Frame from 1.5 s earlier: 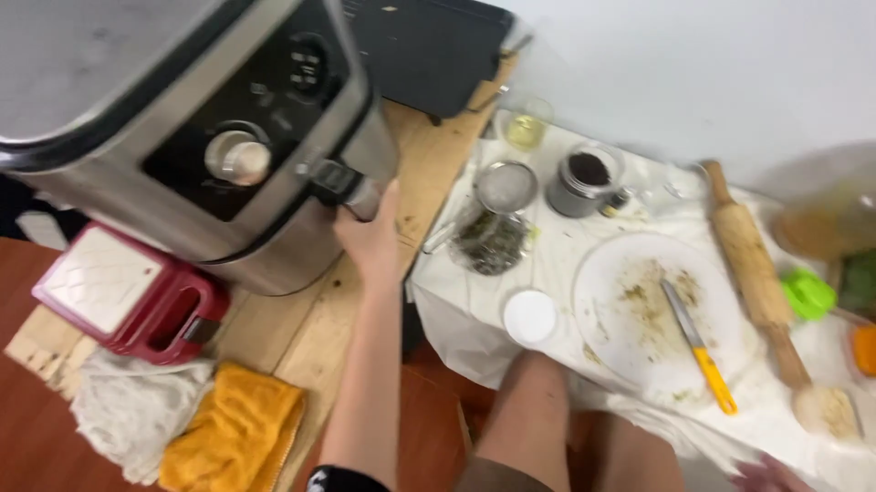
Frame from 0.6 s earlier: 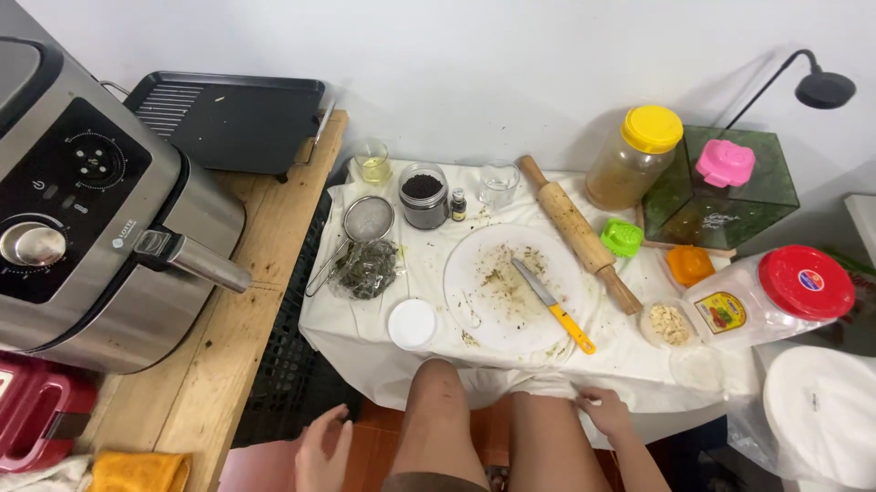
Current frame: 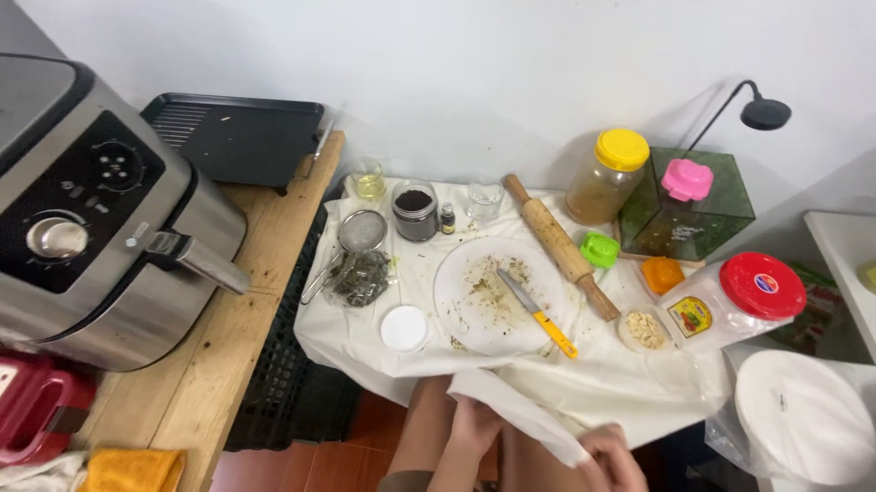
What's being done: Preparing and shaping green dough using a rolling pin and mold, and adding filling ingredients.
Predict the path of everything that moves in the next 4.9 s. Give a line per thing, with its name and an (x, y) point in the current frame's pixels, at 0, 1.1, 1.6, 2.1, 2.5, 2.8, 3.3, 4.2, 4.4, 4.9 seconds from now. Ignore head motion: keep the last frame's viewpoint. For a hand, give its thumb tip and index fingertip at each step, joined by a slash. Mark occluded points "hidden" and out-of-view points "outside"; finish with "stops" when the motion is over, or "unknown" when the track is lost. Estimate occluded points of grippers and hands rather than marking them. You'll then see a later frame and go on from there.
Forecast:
white tablecloth: (506, 383) hidden hidden (475, 377) (484, 388) stops

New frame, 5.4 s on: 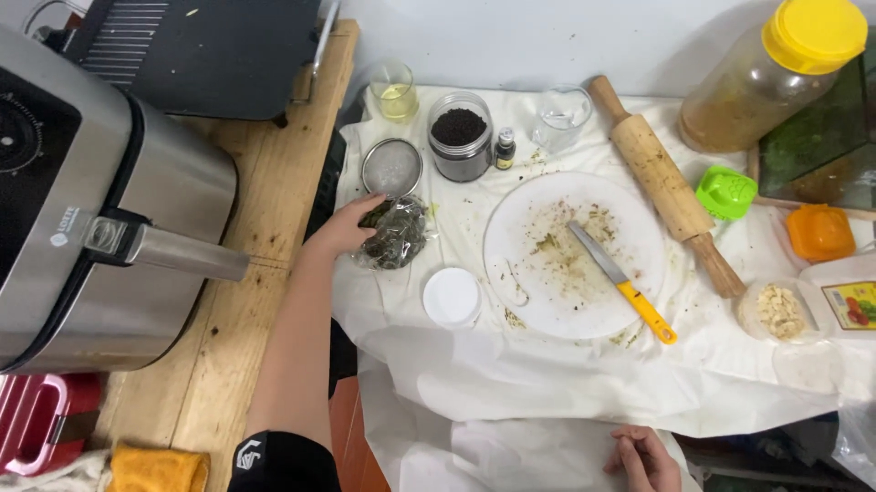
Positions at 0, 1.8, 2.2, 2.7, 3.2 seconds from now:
left hand: (375, 235)/(387, 196) outside outside outside outside
right hand: (626, 443)/(616, 438) outside outside outside outside

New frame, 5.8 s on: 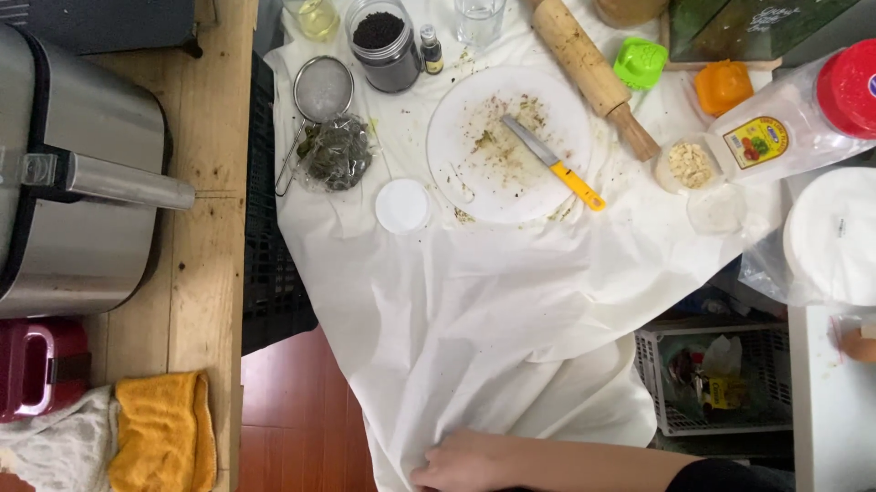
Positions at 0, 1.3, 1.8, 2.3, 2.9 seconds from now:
white tablecloth: (486, 280) (488, 277) (490, 277) (493, 279) (501, 265)
right hand: (436, 490)/(434, 485) outside/(633, 474) unknown

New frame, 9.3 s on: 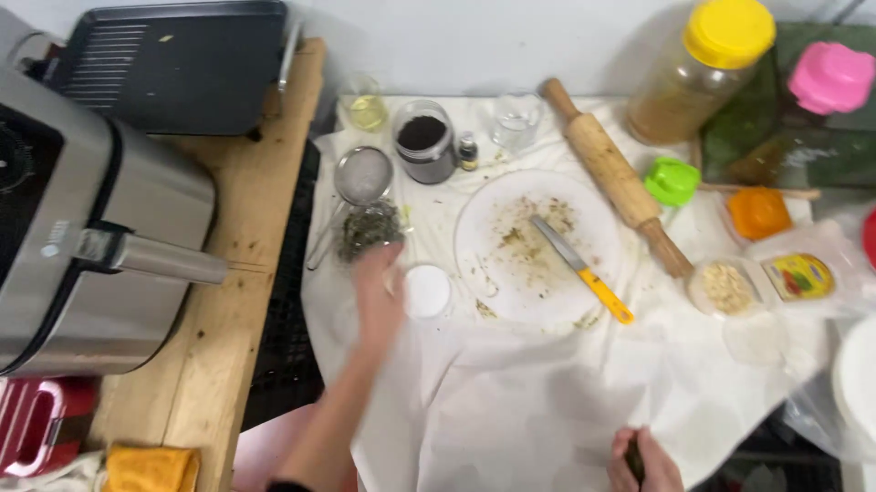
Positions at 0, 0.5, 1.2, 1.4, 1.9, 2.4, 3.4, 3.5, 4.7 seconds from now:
knife with yellow handle: (582, 271) (582, 271) (582, 271) (582, 271) (582, 271) (582, 271) (582, 271) (582, 271) (652, 189)
small green dough ball: (634, 461) (620, 474) (615, 453) (571, 446) outside (584, 485) (575, 467) (545, 432) (533, 270)
left hand: (399, 271)/(400, 250) (343, 236)/(346, 220) (391, 284)/(369, 255) (536, 440)/(541, 428) outside (537, 447)/(555, 409) (549, 424)/(580, 408) (538, 391)/(573, 400) (502, 309)/(503, 315)
right hand: (646, 429)/(623, 441) (629, 449)/(609, 458) (640, 429)/(603, 424) (623, 428)/(564, 412) (624, 431)/(611, 475) outside/(550, 433) (590, 485)/(605, 389) (628, 378)/(652, 324) (661, 217)/(666, 194)

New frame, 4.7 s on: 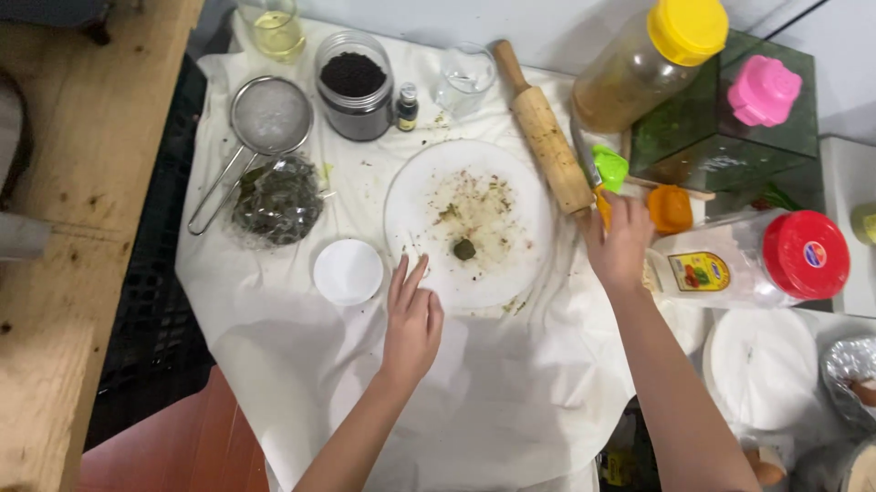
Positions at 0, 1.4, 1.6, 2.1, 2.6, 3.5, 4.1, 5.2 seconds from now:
wooden rolling pin: (552, 150) (530, 294) (498, 301) (449, 267) (437, 243) (459, 273) (451, 230) (456, 222)
round white jar lid: (348, 271) (339, 178) (349, 185) stops
left hand: (437, 297)/(435, 303) (399, 198)/(348, 155) (462, 275)/(442, 207) (420, 304)/(395, 265) (406, 239)/(393, 219) (438, 307)/(421, 264) (423, 234)/(410, 212) (445, 252)/(424, 224)
right hand: (600, 215)/(610, 193) (558, 342)/(582, 301) (557, 338)/(566, 295) (519, 269)/(487, 236) (467, 227)/(464, 203) (490, 301)/(497, 259) (473, 209)/(464, 180) (467, 261)/(478, 237)

